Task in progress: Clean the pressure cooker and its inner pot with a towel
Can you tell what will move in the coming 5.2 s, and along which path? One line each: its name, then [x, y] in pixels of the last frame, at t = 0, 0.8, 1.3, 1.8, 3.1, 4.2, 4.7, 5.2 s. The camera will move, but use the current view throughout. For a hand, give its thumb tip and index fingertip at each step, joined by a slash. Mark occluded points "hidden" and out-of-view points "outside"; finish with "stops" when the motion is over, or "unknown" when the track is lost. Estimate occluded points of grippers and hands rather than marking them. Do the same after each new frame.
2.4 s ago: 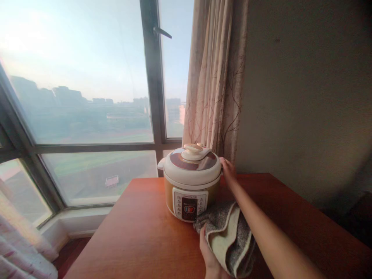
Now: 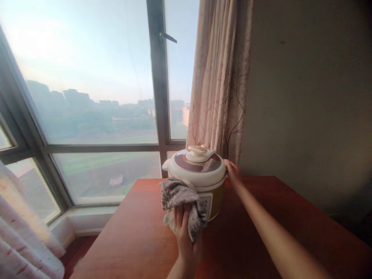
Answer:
gray patterned towel: [183, 203] [207, 225] [164, 187] [145, 191] [165, 194] hidden [170, 165] [163, 163]
gold and white pressure cooker body: [201, 199] [196, 196] [198, 201] [198, 202] [199, 200] [200, 209] [199, 207] [197, 206]
left hand: [197, 226]/[191, 204] [199, 242]/[206, 238] [172, 202]/[173, 196] [158, 190]/[158, 185] [170, 186]/[172, 184] unknown

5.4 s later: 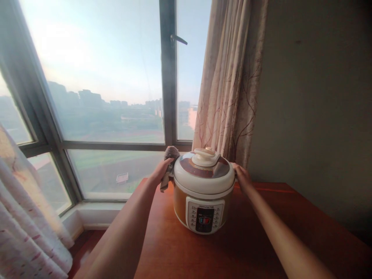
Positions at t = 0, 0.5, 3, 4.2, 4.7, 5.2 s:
gray patterned towel: [169, 164] [167, 174] [187, 218] [163, 206] [168, 214] hidden
gold and white pressure cooker body: [203, 209] [205, 217] [209, 224] [205, 225] [205, 224] [204, 221]
white and brown cooker lid: [204, 170] [207, 174] [204, 177] stops
left hand: [174, 159]/[174, 164] [172, 168]/[170, 172] [204, 244]/[195, 218] [167, 202]/[170, 202] [171, 216]/[172, 214] unknown

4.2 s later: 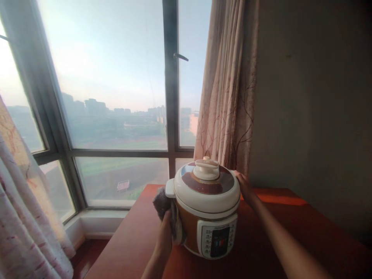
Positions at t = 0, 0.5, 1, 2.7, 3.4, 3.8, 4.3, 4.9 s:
gray patterned towel: [167, 212] [172, 219] hidden [171, 180] [171, 183] stops
gold and white pressure cooker body: [208, 231] [208, 231] [207, 227] [206, 223] [204, 222] [205, 223] [206, 223] [206, 219]
white and brown cooker lid: [206, 184] [207, 184] [206, 182] [207, 180] [207, 180] [207, 181] [208, 175] [267, 163]
left hand: [171, 208]/[173, 207] [175, 221]/[175, 219] unknown
right hand: [234, 170]/[226, 172] [234, 170]/[226, 171] [235, 170]/[227, 172] [237, 171]/[228, 172] [217, 158]/[214, 161] [196, 162]/[201, 161] [199, 155]/[204, 156] [257, 138]/[258, 138]

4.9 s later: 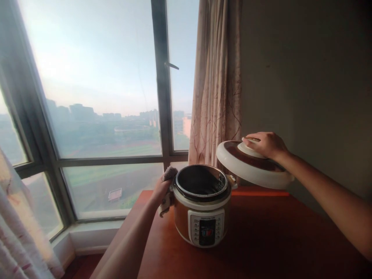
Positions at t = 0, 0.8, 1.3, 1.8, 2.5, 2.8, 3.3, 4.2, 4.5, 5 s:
gray patterned towel: [167, 188] [168, 188] [168, 188] [168, 188] [171, 173] [178, 173] [179, 176] [181, 161] stops
gold and white pressure cooker body: [202, 219] [202, 220] [203, 220] [203, 219] [203, 220] [203, 220] [204, 220] [201, 193] stops
white and brown cooker lid: [253, 163] [283, 233] [280, 238] [277, 237] [276, 230] stops
dark inner pot: [201, 182] [201, 182] [201, 182] [201, 182] [201, 182] [201, 182] [202, 181] [199, 167] stops
left hand: [174, 180]/[175, 177] [175, 180]/[175, 178] [174, 180]/[174, 178] [174, 180]/[174, 178] [174, 170]/[174, 169] [184, 180]/[180, 175] [179, 182]/[177, 178] [182, 166]/[180, 162] stops
right hand: [244, 141]/[246, 140] [271, 206]/[270, 203] [267, 212]/[266, 208] [264, 213]/[265, 209] [250, 186]/[247, 185] [230, 178]/[230, 179] [223, 182]/[224, 183] [215, 169]/[218, 167] unknown

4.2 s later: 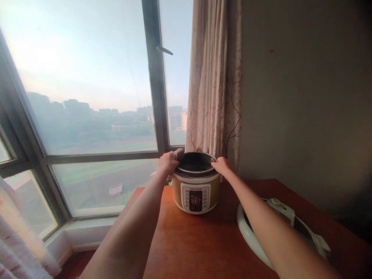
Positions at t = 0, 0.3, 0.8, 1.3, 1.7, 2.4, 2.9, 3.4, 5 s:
gray patterned towel: [177, 157] [177, 157] [177, 156] [178, 155] [172, 145] [145, 204] [155, 232] [156, 230] [204, 276]
gold and white pressure cooker body: [196, 191] [196, 191] [196, 190] [196, 180] stops
dark inner pot: [195, 163] [195, 162] [195, 162] [195, 162] [195, 153] [201, 211] [200, 246] [198, 246] [195, 233]
left hand: [177, 162]/[175, 158] [177, 161]/[175, 158] [178, 160]/[175, 157] [178, 160]/[176, 156] [176, 147]/[173, 144] [155, 200]/[150, 192] [162, 234]/[161, 220] [160, 232]/[159, 219] outside/[232, 273]

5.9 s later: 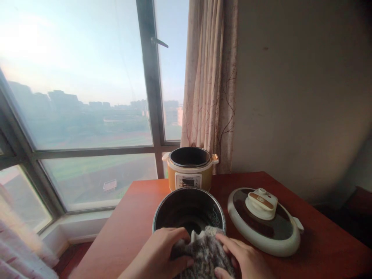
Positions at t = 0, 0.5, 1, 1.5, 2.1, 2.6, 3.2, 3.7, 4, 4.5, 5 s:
gray patterned towel: [202, 254] [196, 248] [215, 244] [212, 246] [205, 237] [202, 255] [196, 252] [200, 253] [200, 253] [195, 253] [197, 255]
dark inner pot: [189, 217] [189, 217] [189, 217] [189, 217] [189, 217] [189, 217] [190, 222] [192, 224] [193, 221] [193, 220] [191, 226]
left hand: [189, 262]/[187, 255] [188, 233]/[190, 230] [208, 217]/[211, 213] [203, 268]/[204, 252] [194, 235]/[201, 226] [167, 244]/[169, 231] [167, 235]/[164, 208] [167, 217]/[174, 196] [172, 221]/[165, 206] [166, 227]/[168, 208] [164, 216]/[169, 201]

